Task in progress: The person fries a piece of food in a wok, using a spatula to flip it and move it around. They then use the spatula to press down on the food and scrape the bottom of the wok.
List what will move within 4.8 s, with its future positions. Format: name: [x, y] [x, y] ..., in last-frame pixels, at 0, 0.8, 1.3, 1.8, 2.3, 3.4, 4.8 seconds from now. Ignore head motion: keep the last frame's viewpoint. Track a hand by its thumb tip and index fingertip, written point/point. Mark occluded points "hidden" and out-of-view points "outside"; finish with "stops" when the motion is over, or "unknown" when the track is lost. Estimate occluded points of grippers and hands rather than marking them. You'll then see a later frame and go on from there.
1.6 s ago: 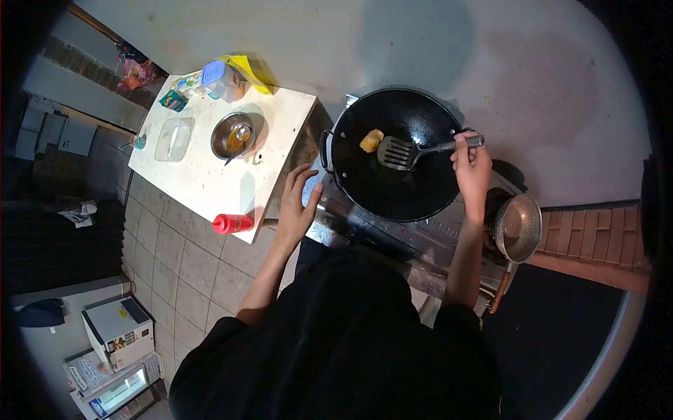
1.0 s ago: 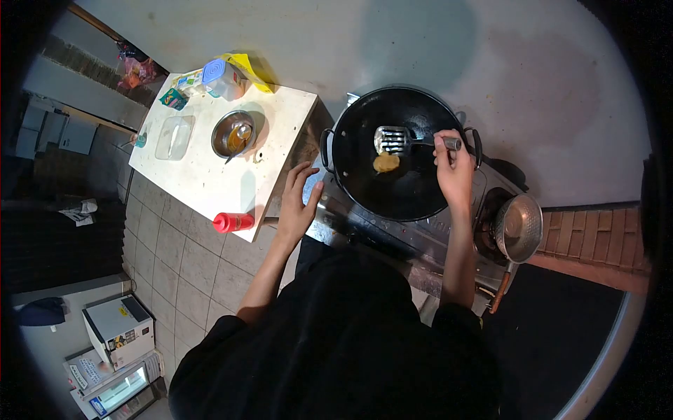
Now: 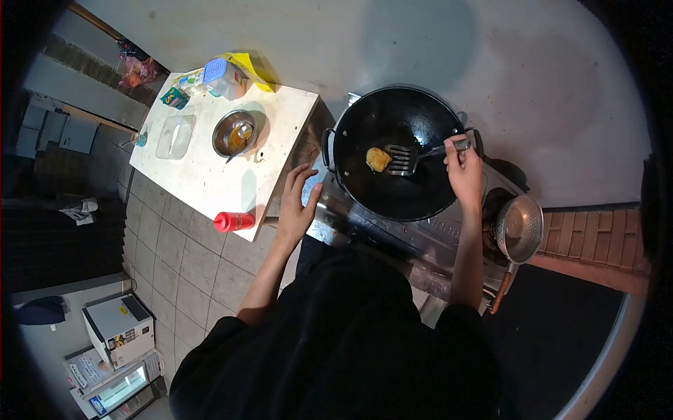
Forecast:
slotted metal spatula: [423, 155] [420, 159] [422, 140] [404, 151] [426, 156] [441, 173] [420, 156]
golden piece of fried food: [377, 159] [372, 143] [373, 141] [386, 173] [386, 159] [386, 159] [386, 165]
right hand: [449, 142]/[448, 145] [454, 141]/[455, 150] [448, 134]/[448, 138] [427, 155]/[428, 154] [450, 170]/[452, 165] [455, 184]/[456, 182] [458, 148]/[452, 154]

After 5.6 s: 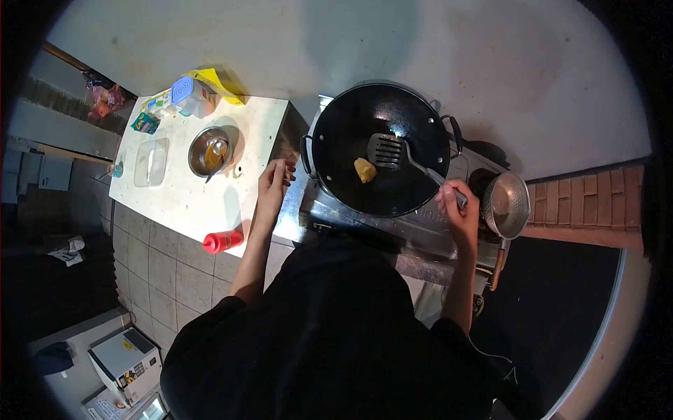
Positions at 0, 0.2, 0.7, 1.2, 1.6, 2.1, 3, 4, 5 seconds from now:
slotted metal spatula: [412, 163] [409, 164] [405, 168] [405, 171] [405, 171] [402, 174] [409, 177] [401, 141] [404, 149]
golden piece of fried food: [365, 170] [365, 170] [365, 170] [365, 170] [365, 170] [365, 170] [362, 159] [367, 164] [354, 159]
left hand: [282, 160]/[295, 165] [281, 160]/[294, 165] [287, 159]/[299, 163] [288, 154]/[293, 154] [288, 154]/[293, 153] [304, 150]/[301, 147] [305, 152]/[302, 150] stops
right hand: [445, 188]/[441, 191] [438, 195]/[436, 197] [424, 203]/[427, 201] [423, 208]/[425, 205] [419, 209]/[421, 205] [411, 215]/[412, 207] [420, 201]/[424, 197] [436, 136]/[430, 142] [437, 125]/[433, 134]

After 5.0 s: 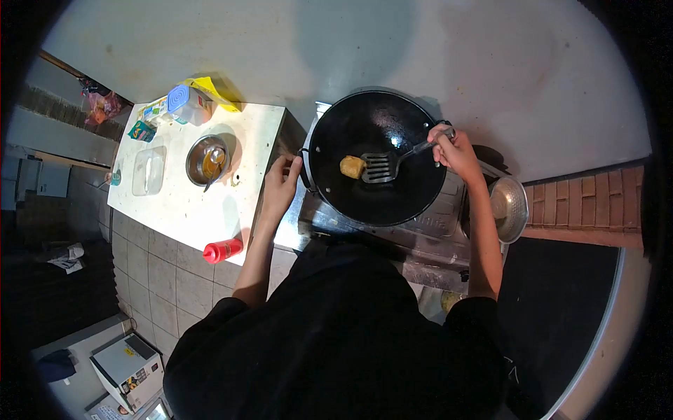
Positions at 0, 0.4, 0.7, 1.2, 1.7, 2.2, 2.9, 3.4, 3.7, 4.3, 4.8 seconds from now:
slotted metal spatula: [402, 159] [398, 153] [392, 146] [389, 140] [388, 148] [380, 157] [362, 165] [361, 159] stops
golden piece of fried food: [352, 167] [342, 165] [337, 161] [341, 162] [345, 160] [348, 157] [347, 163] [349, 160] [352, 160] stops
right hand: [435, 134]/[430, 142] [437, 128]/[432, 136] [435, 125]/[429, 133] [429, 128]/[422, 134] [420, 153]/[413, 158] [390, 192]/[392, 187] [367, 215]/[368, 207] [366, 204]/[368, 198] stops

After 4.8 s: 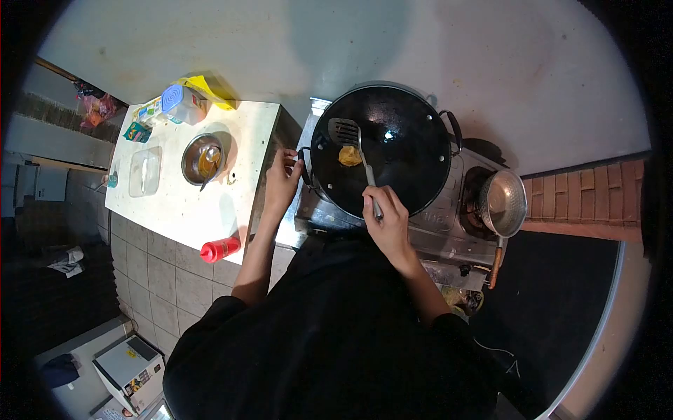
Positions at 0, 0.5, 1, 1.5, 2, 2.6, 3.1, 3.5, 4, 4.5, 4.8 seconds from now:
left hand: [301, 161]/[294, 154] [301, 162]/[293, 153] [301, 162]/[293, 152] [301, 163]/[293, 153] [301, 163]/[293, 153] [301, 164]/[282, 151] [300, 164]/[269, 140] unknown

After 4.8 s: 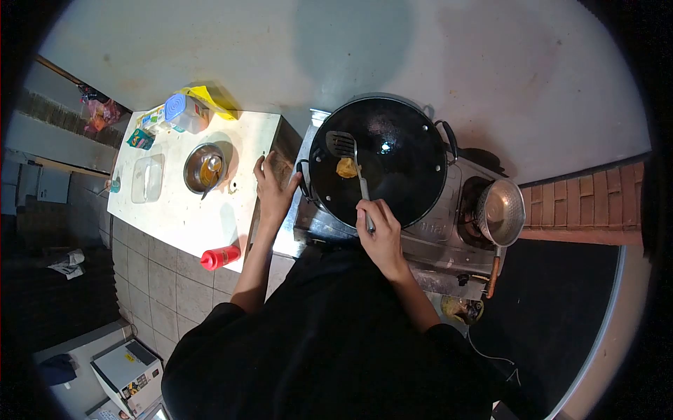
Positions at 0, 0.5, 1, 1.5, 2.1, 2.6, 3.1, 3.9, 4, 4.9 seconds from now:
slotted metal spatula: [356, 167] [355, 169] [354, 175] [359, 184] [377, 190] [413, 191] [393, 190] [387, 169] [385, 168] [379, 174]
golden piece of fried food: [347, 168] [347, 168] [348, 170] [349, 176] [355, 178] [355, 179] [354, 174] [335, 158] [333, 157] [343, 161]
right hand: [360, 213]/[361, 206] [358, 214]/[359, 207] [359, 226]/[360, 216] [367, 235]/[368, 225] [398, 221]/[397, 220] [422, 175]/[429, 184] [405, 187]/[408, 190] [413, 175]/[410, 176] [412, 180]/[409, 179] [410, 181]/[406, 180]

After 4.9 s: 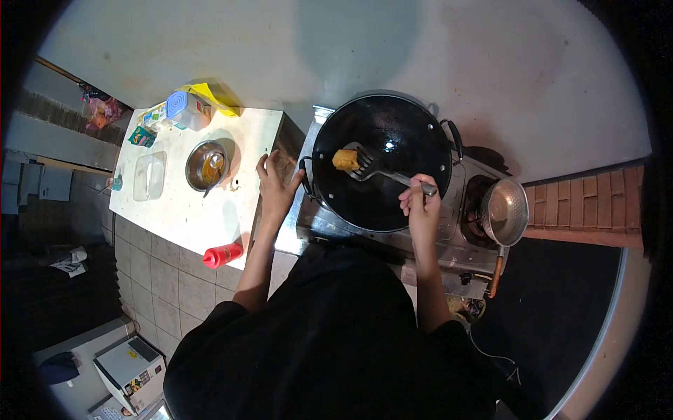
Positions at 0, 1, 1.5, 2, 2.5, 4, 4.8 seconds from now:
slotted metal spatula: [383, 173] [389, 174] [388, 176] [387, 177] [388, 178] [378, 194] [378, 193]
golden piece of fried food: [346, 160] [350, 172] stops
right hand: [414, 181]/[409, 179] [396, 203]/[398, 196] [393, 207]/[396, 200] [393, 211]/[395, 203] [391, 215]/[393, 207] [385, 248]/[375, 224] [384, 247]/[375, 222]

